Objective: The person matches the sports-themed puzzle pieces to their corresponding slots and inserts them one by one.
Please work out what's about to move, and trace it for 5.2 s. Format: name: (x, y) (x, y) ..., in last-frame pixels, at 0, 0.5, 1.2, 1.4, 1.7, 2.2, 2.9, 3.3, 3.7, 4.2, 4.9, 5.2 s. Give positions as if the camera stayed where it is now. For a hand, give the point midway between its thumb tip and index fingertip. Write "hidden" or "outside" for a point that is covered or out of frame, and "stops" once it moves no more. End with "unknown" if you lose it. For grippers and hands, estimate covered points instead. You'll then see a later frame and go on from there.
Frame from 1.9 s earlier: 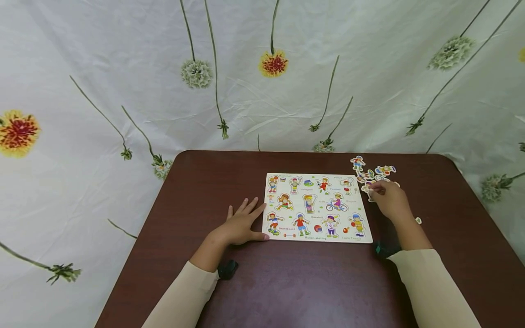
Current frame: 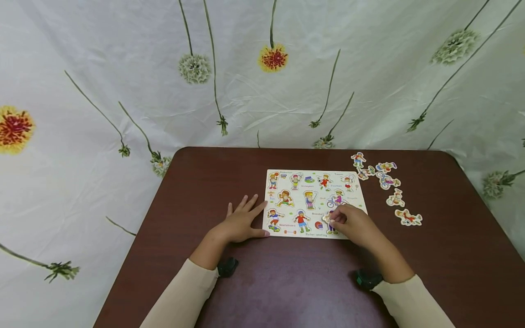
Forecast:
right hand: (320, 222) (320, 222) (320, 222) (319, 220) (321, 214) (335, 201) (371, 198) (385, 204) (396, 213) (394, 216) (394, 216) (387, 212)

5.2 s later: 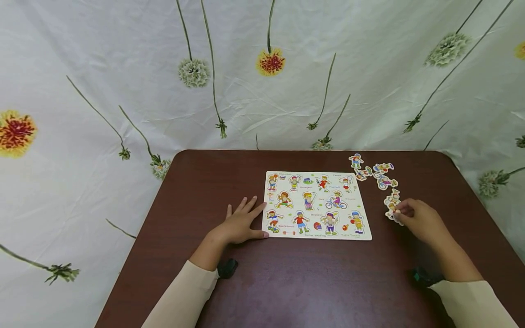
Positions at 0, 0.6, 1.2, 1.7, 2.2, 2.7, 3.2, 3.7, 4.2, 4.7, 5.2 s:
soccer player puzzle piece: (396, 213) (379, 206) (362, 195) (345, 188) (327, 184) stops
right hand: (384, 212) (370, 205) (351, 196) (335, 188) (321, 182) (315, 180) (312, 181) (312, 181) (313, 181) (316, 178) (324, 175)

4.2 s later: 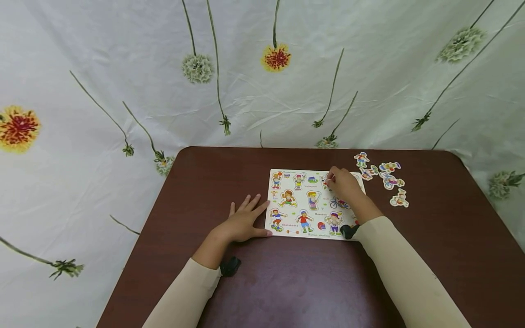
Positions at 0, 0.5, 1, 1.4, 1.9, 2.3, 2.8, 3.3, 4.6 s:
tennis player puzzle piece: (399, 199) (399, 199) (399, 199) (399, 199) (399, 199) (399, 199) (399, 199) (393, 196) (354, 184)
right hand: (318, 180) (320, 176) (329, 174) (344, 174) (375, 176) (385, 187) (387, 198) (385, 196) (347, 183)

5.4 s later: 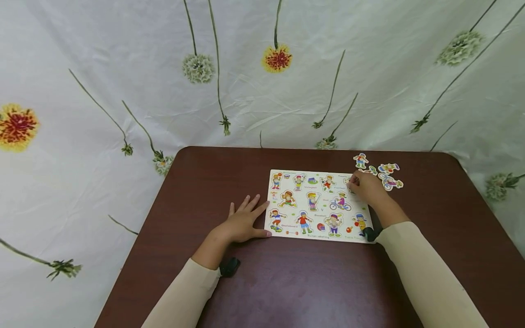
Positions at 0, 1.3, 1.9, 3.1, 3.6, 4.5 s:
cyclist puzzle piece: (391, 182) (391, 182) hidden (390, 182) (388, 182) (358, 188)
right hand: (339, 184) (346, 182) (365, 179) (380, 180) (379, 180) (347, 189)

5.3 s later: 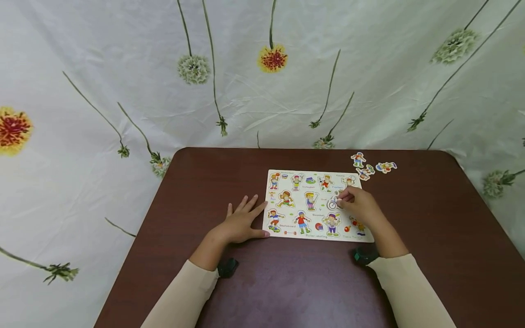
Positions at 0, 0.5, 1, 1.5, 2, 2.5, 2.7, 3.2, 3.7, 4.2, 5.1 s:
right hand: (327, 200) (326, 200) (327, 199) (335, 188) (350, 178) (367, 175) (369, 175) (366, 173) (355, 174) (355, 175) (360, 174)

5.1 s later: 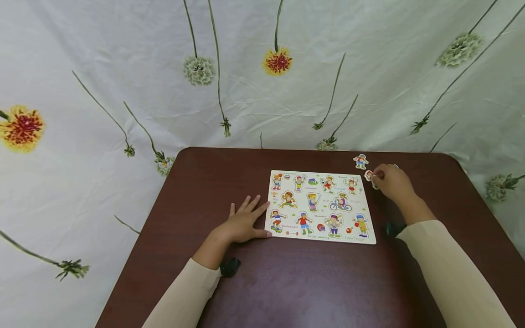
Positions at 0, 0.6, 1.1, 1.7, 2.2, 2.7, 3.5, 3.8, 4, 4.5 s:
skateboarder puzzle piece: (372, 179) (358, 185) (339, 194) (311, 206) (289, 215) (278, 219) stops
right hand: (362, 176) (351, 182) (332, 190) (301, 203) (278, 210) (268, 215) (265, 218) (265, 218) (265, 218) (269, 202)

